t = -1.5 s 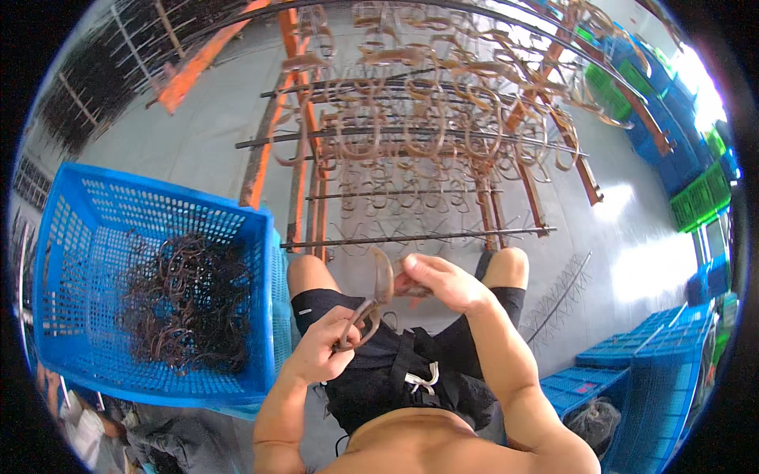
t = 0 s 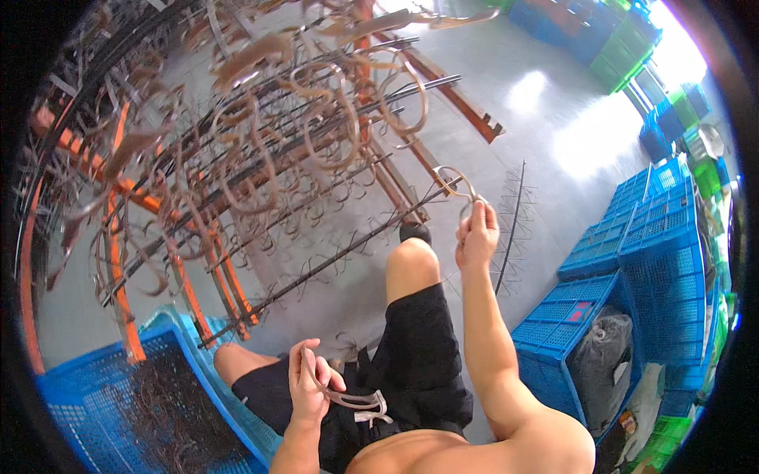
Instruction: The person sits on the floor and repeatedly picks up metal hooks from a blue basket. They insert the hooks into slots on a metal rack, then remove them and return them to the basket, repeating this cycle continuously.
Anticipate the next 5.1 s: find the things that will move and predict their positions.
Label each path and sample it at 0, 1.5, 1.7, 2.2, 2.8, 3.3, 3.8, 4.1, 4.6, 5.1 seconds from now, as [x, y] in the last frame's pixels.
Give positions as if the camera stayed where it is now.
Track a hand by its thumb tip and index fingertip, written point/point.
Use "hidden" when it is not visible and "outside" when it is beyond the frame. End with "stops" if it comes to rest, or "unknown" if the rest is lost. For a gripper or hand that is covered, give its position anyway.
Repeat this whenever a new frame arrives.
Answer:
brown eyeglass frame: [460, 194] [406, 191] [409, 190] [415, 196] stops
brown eyeglass frame: [346, 391] [341, 348] [337, 350] [347, 353] [391, 212] [386, 211] [368, 223] [377, 207] [370, 224] [370, 224]
brown eyeglass frame: hidden hidden hidden hidden hidden hidden hidden hidden [178, 389] [243, 407]
left hand: [304, 354]/[317, 342] [343, 365]/[336, 354] [337, 363]/[334, 354] [345, 362]/[338, 356] [202, 403]/[198, 409] [198, 397]/[200, 398] [190, 407]/[195, 404] [185, 410]/[192, 403] [179, 414]/[185, 406] [212, 421]/[207, 408]
right hand: [475, 203]/[466, 204] [418, 188]/[416, 182] [427, 187]/[419, 185] [360, 326]/[350, 306] [404, 218]/[400, 211] [400, 212]/[394, 202] [375, 218]/[373, 207] [387, 209]/[385, 200] [316, 295]/[316, 273] [242, 399]/[236, 392]

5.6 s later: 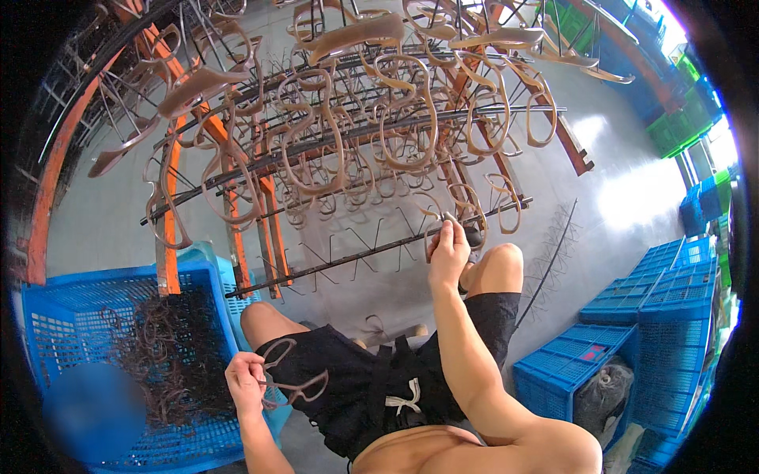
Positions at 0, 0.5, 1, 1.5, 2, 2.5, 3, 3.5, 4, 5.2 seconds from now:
brown eyeglass frame: [432, 225] [407, 225] [411, 224] [411, 225] [423, 226] stops
brown eyeglass frame: [294, 372] [304, 368] [307, 351] [309, 343] [349, 333] [394, 235] [382, 234] [378, 238] [366, 247] [378, 240]
brown eyeglass frame: hidden hidden hidden hidden [338, 352] [285, 336] [277, 342] [296, 348] [315, 352] [336, 251]
left hand: [236, 357]/[259, 364] [301, 379]/[291, 380] [284, 363]/[287, 356] [294, 352]/[297, 344] [325, 344]/[331, 339] [297, 356]/[292, 336] [285, 363]/[270, 354] [287, 361]/[286, 350] [293, 359]/[291, 348] [218, 351]/[204, 349]
right hand: [447, 222]/[439, 219] [421, 223]/[420, 214] [422, 221]/[422, 216] [421, 219]/[420, 212] [414, 262]/[424, 239] [404, 239]/[399, 238] [399, 232]/[391, 228] [396, 236]/[389, 229] [371, 240]/[376, 230] [345, 254]/[350, 244]

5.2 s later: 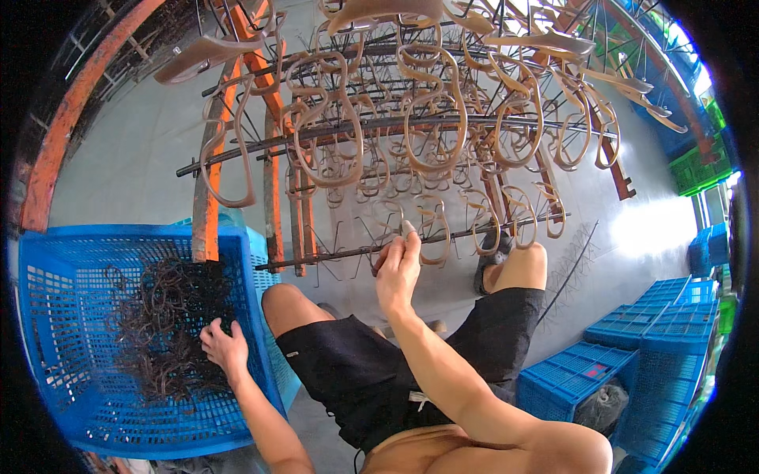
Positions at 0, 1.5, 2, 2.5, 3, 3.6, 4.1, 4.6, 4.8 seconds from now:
brown eyeglass frame: [388, 235] [373, 240] [384, 239] stops
brown eyeglass frame: hidden hidden [205, 322] [342, 331] [351, 245] [344, 243] stops
brown eyeglass frame: hidden hidden [221, 321] [237, 322] [269, 247] [280, 244] [297, 254] [309, 252] [312, 251]
left hand: [234, 325]/[218, 321] [224, 307]/[222, 307] [189, 351]/[187, 338] [241, 338]/[249, 335] [311, 267]/[304, 255] [308, 262]/[307, 256] [306, 259]/[309, 260] [310, 252]/[317, 259] [315, 252]/[321, 262]
right hand: [398, 239]/[402, 230] [376, 245]/[387, 225] [388, 254]/[403, 231] [335, 310]/[333, 307] [351, 247]/[357, 233] [343, 246]/[347, 235] [325, 252]/[336, 234] [331, 250]/[339, 234] [335, 250]/[344, 235]

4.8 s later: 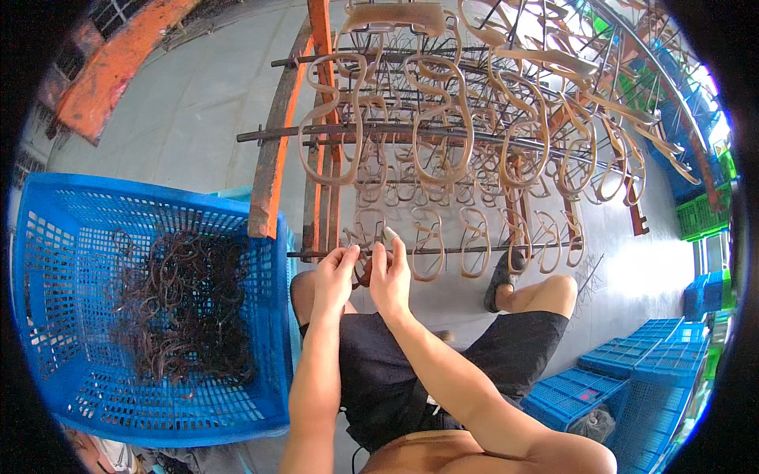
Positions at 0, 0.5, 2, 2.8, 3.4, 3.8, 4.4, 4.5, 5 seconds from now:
brown eyeglass frame: [370, 246] [384, 262] stops
brown eyeglass frame: [351, 246] [329, 310] [561, 241] [563, 243] [556, 235] [553, 235] [566, 240] stops
brown eyeglass frame: hidden hidden hidden hidden hidden hidden hidden [231, 317] [509, 277]
brown eyeglass frame: hidden hidden hidden hidden hidden hidden hidden [196, 310] [381, 318]
left hand: [355, 248]/[358, 258] [309, 314]/[306, 309] [309, 251]/[307, 242] [223, 282]/[215, 277] [235, 327]/[228, 325] [228, 331]/[221, 331] [192, 338]/[194, 332] [194, 342]/[208, 341] [379, 335]/[385, 326]
right hand: [376, 248]/[384, 235] [390, 310]/[398, 305] [576, 240]/[567, 239] [576, 247]/[572, 242] [564, 241]/[559, 232] [560, 243]/[555, 235] [551, 256]/[563, 243] [495, 281]/[500, 262] [472, 289]/[465, 281]

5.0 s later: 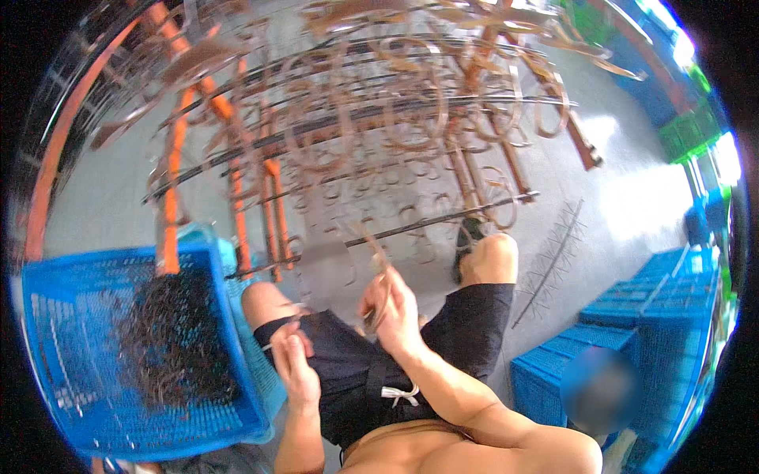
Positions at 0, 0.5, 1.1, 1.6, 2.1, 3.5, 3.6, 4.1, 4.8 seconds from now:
brown eyeglass frame: [375, 267] [463, 216] [455, 208] [445, 210] [458, 212] stops
brown eyeglass frame: [291, 322] [336, 307] [347, 309] [339, 310] [344, 302] [398, 219] [413, 219] stops
left hand: [290, 339]/[299, 330] [323, 336]/[336, 333] [333, 334]/[346, 334] [325, 331]/[340, 329] [327, 328]/[345, 327] [189, 362]/[184, 351] [191, 360]/[185, 350] [207, 357]/[199, 348] [218, 352]/[223, 346]
right hand: [379, 279]/[374, 272] [478, 211]/[469, 211] [472, 205]/[465, 203] [455, 208]/[458, 199] [453, 242]/[475, 231] [413, 220]/[414, 210] [414, 219]/[419, 208] [415, 214]/[418, 205] [285, 321]/[288, 310]

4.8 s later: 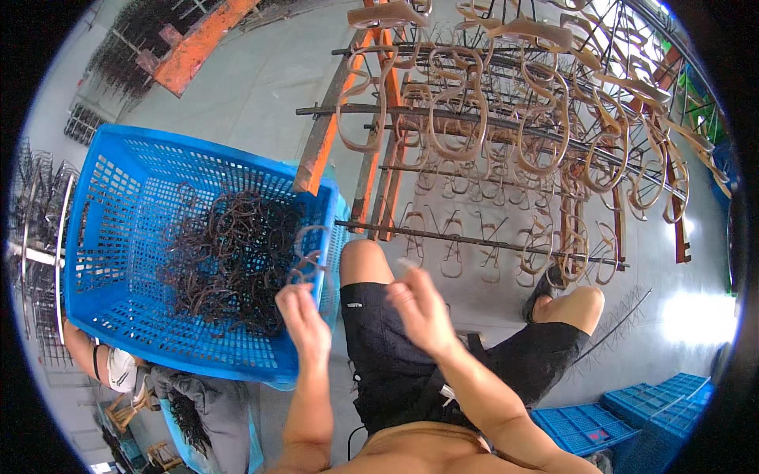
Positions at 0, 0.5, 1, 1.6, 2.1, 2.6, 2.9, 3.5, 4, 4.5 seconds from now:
brown eyeglass frame: [310, 251] [498, 244] [489, 235] [486, 232] [491, 238] stops
brown eyeglass frame: [302, 273] [360, 293] [337, 296] [356, 293] [413, 326] [448, 228] [447, 228] [439, 230] [444, 233] [444, 233]
brown eyeglass frame: hidden hidden hidden hidden hidden hidden hidden [314, 275] [383, 242] [398, 229]
left hand: [304, 293]/[310, 290] [363, 313]/[355, 295] [348, 316]/[326, 291] [341, 309]/[344, 302] [390, 304]/[389, 297] [286, 303]/[278, 301] [273, 304]/[272, 303] [294, 258]/[307, 269] [388, 265]/[386, 253] [391, 236]/[387, 228]
right hand: [399, 288]/[403, 279] [503, 256]/[504, 246] [500, 238]/[500, 228] [491, 233]/[497, 225] [431, 318]/[430, 306] [456, 238]/[457, 230] [455, 237]/[450, 230] [438, 241]/[451, 219] [402, 275]/[414, 248] [410, 236]/[417, 228]

